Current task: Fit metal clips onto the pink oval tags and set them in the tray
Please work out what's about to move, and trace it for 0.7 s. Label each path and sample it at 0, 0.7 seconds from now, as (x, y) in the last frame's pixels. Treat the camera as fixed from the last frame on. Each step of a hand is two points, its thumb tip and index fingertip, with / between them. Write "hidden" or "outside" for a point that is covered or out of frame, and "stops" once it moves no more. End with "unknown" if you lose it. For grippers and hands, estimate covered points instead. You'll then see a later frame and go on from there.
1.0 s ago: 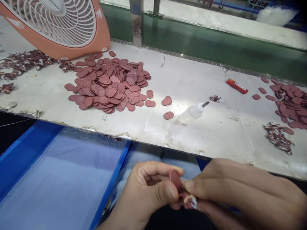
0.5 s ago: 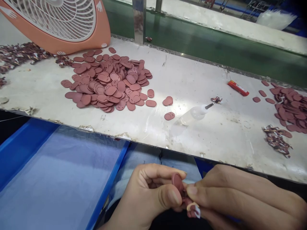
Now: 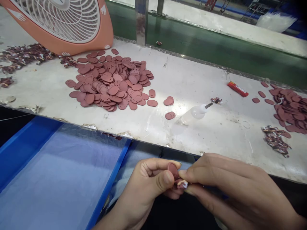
pink oval tag: (173, 172) (165, 171)
left hand: (176, 171)/(180, 168) (163, 162)/(178, 173)

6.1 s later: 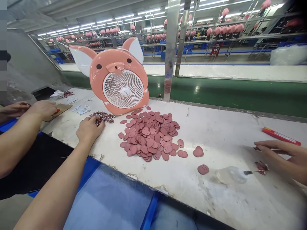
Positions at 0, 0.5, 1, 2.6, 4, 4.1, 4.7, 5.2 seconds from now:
handful of maroon and white clips: (97, 119) (121, 143) (185, 204) (281, 209) stops
clear glue bottle: (231, 175) (231, 175) (231, 175) (231, 175) (231, 175) (231, 175) (235, 171) outside
pink oval tag: (203, 169) (203, 169) (203, 169) (203, 169) (203, 169) (203, 169) (209, 175) outside

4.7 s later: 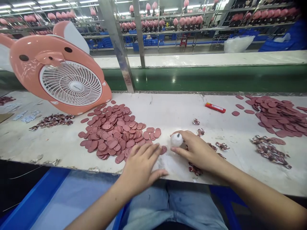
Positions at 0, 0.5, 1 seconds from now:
clear glue bottle: (177, 141) (184, 193) (178, 205)
pink oval tag: (163, 150) (170, 203) (159, 216)
left hand: (167, 172)/(163, 149) (161, 210)/(171, 209) outside/(164, 208)
right hand: (173, 147)/(172, 141) (169, 201)/(174, 198) (157, 210)/(167, 200)

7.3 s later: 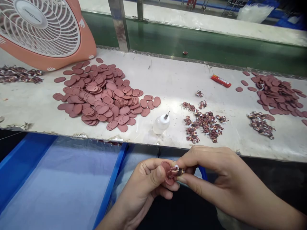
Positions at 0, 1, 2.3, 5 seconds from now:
pink oval tag: (167, 172) (167, 178) (155, 175) hidden
small maroon and white clip: (176, 171) (175, 190) (159, 178) hidden
left hand: (166, 165)/(173, 176) (168, 174)/(173, 171) (152, 167)/(160, 181) (55, 137)/(48, 137)
right hand: (180, 174)/(172, 175) (182, 190)/(175, 194) (173, 193)/(158, 176) unknown

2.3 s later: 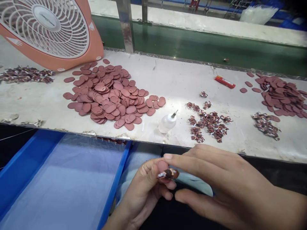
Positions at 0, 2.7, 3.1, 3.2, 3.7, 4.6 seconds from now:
pink oval tag: (119, 124) (119, 124) (119, 124) (119, 124) (120, 132) (161, 184)
small maroon and white clip: hidden (138, 45) (138, 45) (138, 45) (159, 52) (210, 82)
left hand: (160, 163)/(167, 177) (62, 134)/(55, 134) (94, 139)/(83, 132) (119, 142)/(112, 131) (118, 142)/(120, 136) (160, 171)/(167, 179)

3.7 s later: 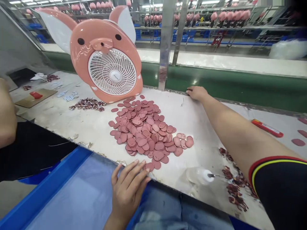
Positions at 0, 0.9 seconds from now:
pink oval tag: (149, 167) outside
small maroon and white clip: (189, 90) (264, 156)
left hand: (146, 176)/(149, 171) outside
right hand: (187, 91)/(189, 88) outside

